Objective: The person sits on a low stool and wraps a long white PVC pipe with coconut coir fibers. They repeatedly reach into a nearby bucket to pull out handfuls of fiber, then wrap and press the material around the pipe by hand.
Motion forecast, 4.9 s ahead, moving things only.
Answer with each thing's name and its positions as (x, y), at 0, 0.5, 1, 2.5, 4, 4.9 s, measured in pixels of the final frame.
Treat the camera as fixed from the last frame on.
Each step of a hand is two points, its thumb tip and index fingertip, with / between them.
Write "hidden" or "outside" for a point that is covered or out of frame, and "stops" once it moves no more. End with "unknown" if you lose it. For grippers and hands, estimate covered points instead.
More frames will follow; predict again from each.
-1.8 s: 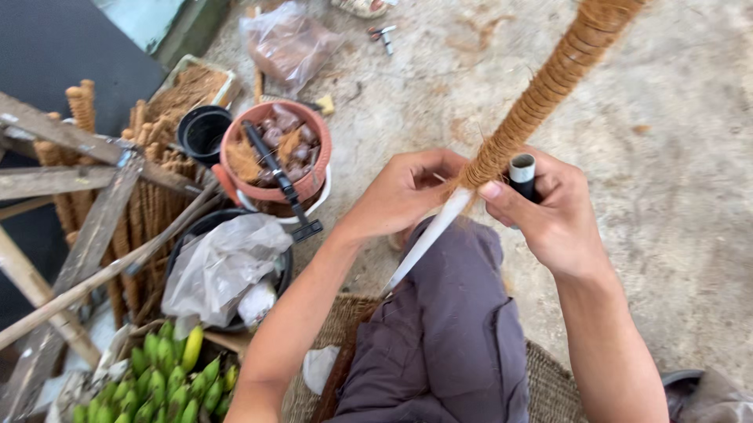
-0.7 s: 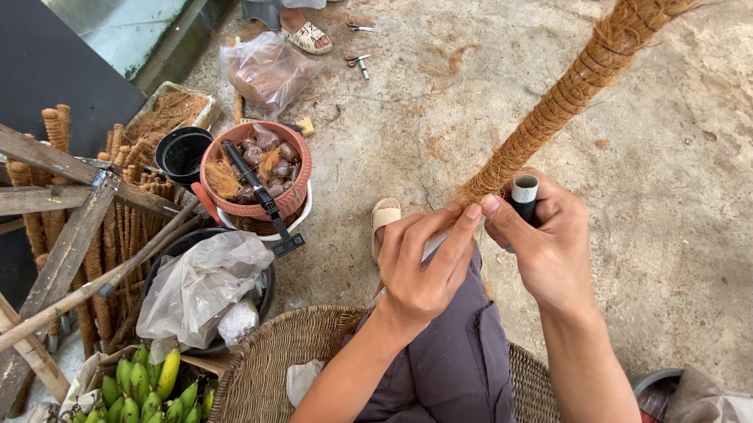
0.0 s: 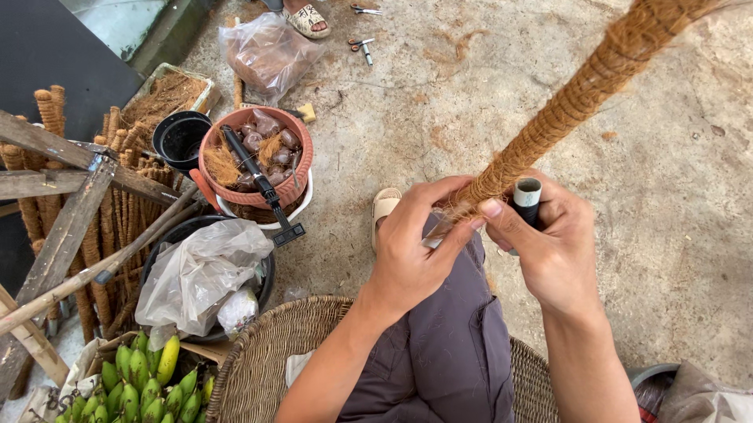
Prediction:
white PVC pipe wrapped in coir: (468, 200) (464, 201) (463, 209) (470, 228) (457, 210) (458, 211)
spool of black thread: (525, 203) (520, 214) (521, 216) (526, 234) (504, 221) (508, 216)
left hand: (481, 223)/(462, 179) (469, 222)/(463, 173) (467, 229)/(465, 173) (455, 215)/(450, 197) (445, 228)/(447, 189) (442, 223)/(438, 199)
right hand: (488, 203)/(490, 206) (483, 220)/(489, 220) (473, 221)/(479, 211) (480, 240)/(482, 216) (463, 230)/(465, 205) (468, 222)/(471, 207)

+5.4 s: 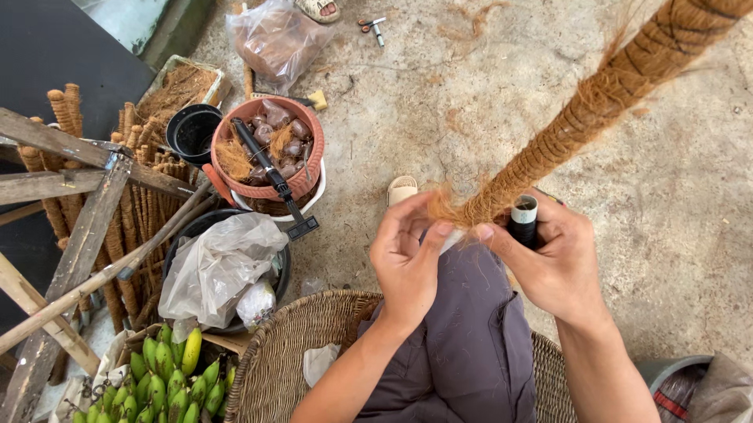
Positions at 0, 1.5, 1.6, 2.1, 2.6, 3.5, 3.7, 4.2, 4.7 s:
white PVC pipe wrapped in coir: (473, 211) (516, 244) (516, 245) (507, 237) (506, 231) (493, 226) (491, 224) (470, 202) (470, 195)
spool of black thread: (522, 222) (573, 250) (575, 253) (563, 250) (556, 243) (549, 237) (546, 236) (518, 209) (512, 227)
left hand: (448, 225)/(432, 194) (488, 233)/(505, 219) (482, 230)/(496, 214) (490, 255)/(475, 204) (490, 240)/(487, 215) (484, 244)/(473, 213) (484, 246)/(483, 204) (463, 214)/(473, 192) (464, 207)/(466, 183)
right hand: (481, 230)/(500, 237) (539, 254)/(529, 234) (543, 253)/(536, 226) (530, 250)/(538, 217) (516, 245)/(518, 217) (511, 237)/(520, 244) (510, 240)/(512, 227) (490, 208)/(490, 191) (478, 219)/(499, 209)

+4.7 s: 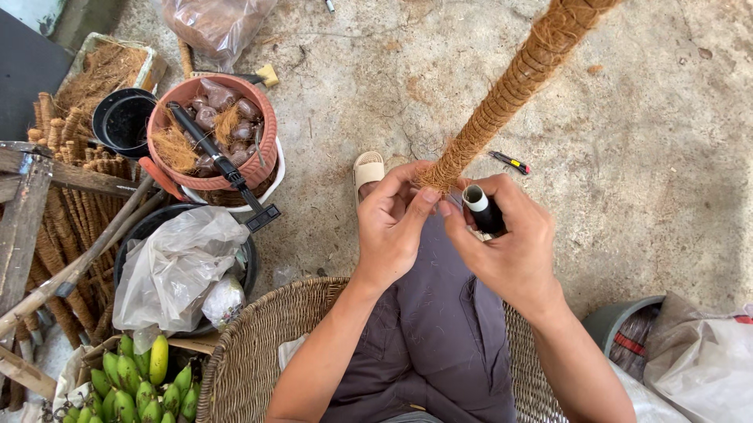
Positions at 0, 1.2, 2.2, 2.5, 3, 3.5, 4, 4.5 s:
white PVC pipe wrapped in coir: (438, 180) (443, 194) (535, 319) (554, 300) (568, 257) (593, 247) (579, 249) (560, 224)
spool of black thread: (484, 211) (496, 220) (585, 255) (577, 250) (618, 320) (620, 339) (640, 287) (631, 239)
left hand: (432, 194)/(432, 166) (437, 209)/(433, 191) (524, 328)/(529, 310) (551, 314)/(545, 295) (560, 270)/(560, 253) (585, 263)/(574, 247) (566, 264)/(566, 233) (543, 233)/(556, 215)
right hand: (448, 206)/(469, 193) (465, 208)/(463, 203) (555, 267)/(568, 276) (546, 263)/(586, 284) (572, 313)/(592, 305) (585, 291)/(624, 295) (592, 265)/(587, 230) (580, 245)/(565, 201)

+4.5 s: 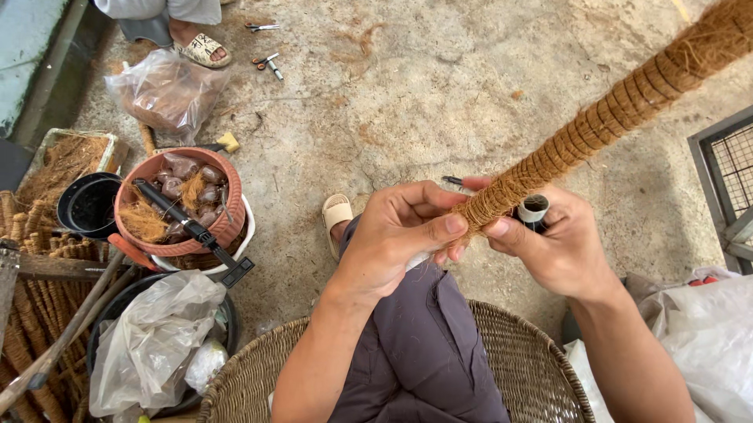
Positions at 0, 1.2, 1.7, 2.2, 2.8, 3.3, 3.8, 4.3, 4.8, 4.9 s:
white PVC pipe wrapped in coir: (473, 214) (450, 199) (445, 200) (443, 198) (510, 320) (479, 335) (490, 304) (499, 279) (516, 235) (508, 232)
spool of black thread: (531, 215) (508, 210) (492, 214) (489, 212) (522, 271) (503, 291) (517, 290) (527, 281) (537, 295) (533, 307)
left hand: (458, 224)/(467, 207) (444, 219)/(431, 199) (424, 218)/(423, 194) (433, 220)/(428, 194) (490, 330)/(494, 307) (462, 318)/(464, 317) (449, 298)/(448, 300) (439, 276)/(436, 279) (488, 252)/(494, 233) (501, 241)/(503, 223)
right hand: (493, 228)/(476, 195) (467, 210)/(472, 214) (461, 231)/(463, 207) (458, 217)/(465, 208) (515, 290)/(508, 287) (472, 292)/(494, 320) (486, 287)/(498, 318) (502, 282)/(513, 308) (504, 295)/(534, 296) (498, 300)/(529, 304)

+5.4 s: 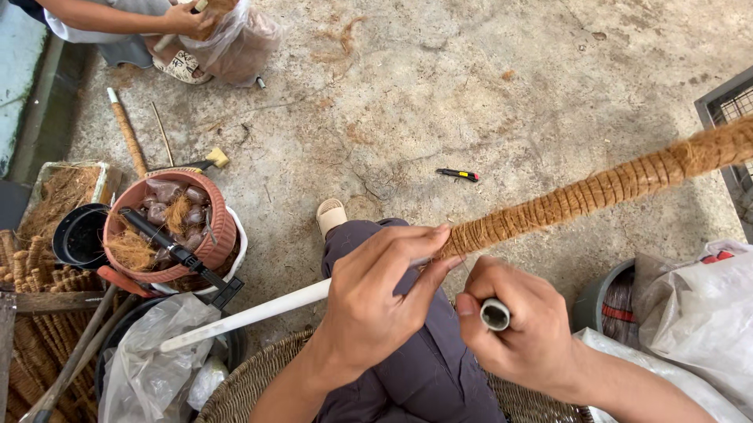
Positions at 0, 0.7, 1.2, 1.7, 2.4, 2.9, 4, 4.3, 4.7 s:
white PVC pipe wrapped in coir: (452, 241) (465, 284) (433, 343) (425, 286) (433, 259) (432, 259) (428, 215) (418, 210) (416, 204)
spool of black thread: (495, 315) (480, 223) (449, 279) (459, 270) (480, 343) (502, 278) (471, 220) (462, 214) (460, 212)
left hand: (453, 262)/(439, 238) (454, 305)/(454, 274) (423, 363)/(425, 334) (418, 297)/(418, 284) (433, 278)/(417, 258) (416, 269)/(419, 247) (406, 224)/(419, 206) (406, 232)/(406, 201) (415, 228)/(420, 213)
right hand: (460, 298)/(478, 305) (469, 235)/(484, 251) (411, 291)/(450, 320) (429, 284)/(453, 310) (444, 312)/(467, 318) (469, 285)/(489, 297) (441, 225)/(438, 213) (428, 214)/(436, 220) (432, 212)/(436, 212)

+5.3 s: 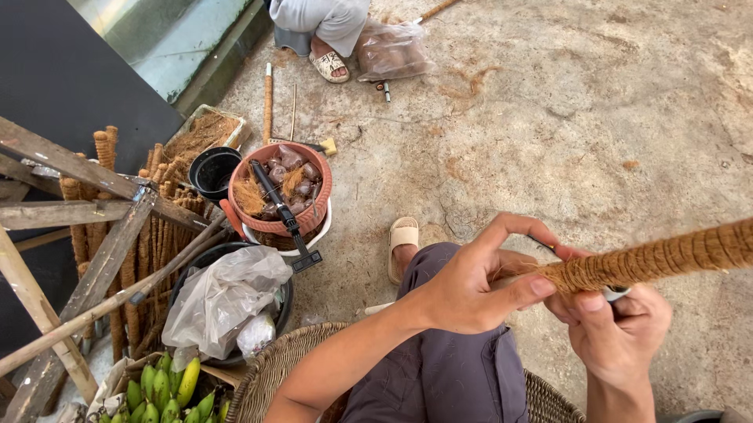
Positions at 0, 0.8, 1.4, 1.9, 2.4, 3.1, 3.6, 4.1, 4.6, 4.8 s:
white PVC pipe wrapped in coir: (551, 278) (561, 261) (570, 266) (525, 194) (446, 185) (462, 188) (464, 191) (467, 188) (475, 189) (503, 196)
spool of black thread: (615, 291) (639, 290) (643, 283) (569, 213) (472, 197) (491, 199) (493, 205) (496, 203) (509, 204) (549, 214)
tuft of coir fiber: (291, 182) (291, 182) (291, 182) (291, 182) (291, 182) (296, 143) (242, 154) (301, 162) (418, 178) (482, 238)
left hand: (541, 283)/(547, 243) (534, 270)/(554, 253) (543, 265)/(554, 268) (371, 157)/(376, 146) (281, 173)/(280, 172) (290, 152)/(295, 157) (238, 159)/(255, 169) (257, 140)/(263, 146) (406, 192)/(409, 189) (450, 252)/(455, 240)
right hand: (588, 294)/(573, 255) (583, 284)/(597, 235) (585, 279)/(579, 249) (536, 199)/(534, 197) (447, 188)/(458, 195) (466, 193)/(471, 198) (466, 192)/(472, 198) (470, 192)/(477, 198) (478, 193)/(488, 200) (512, 204)/(522, 212)

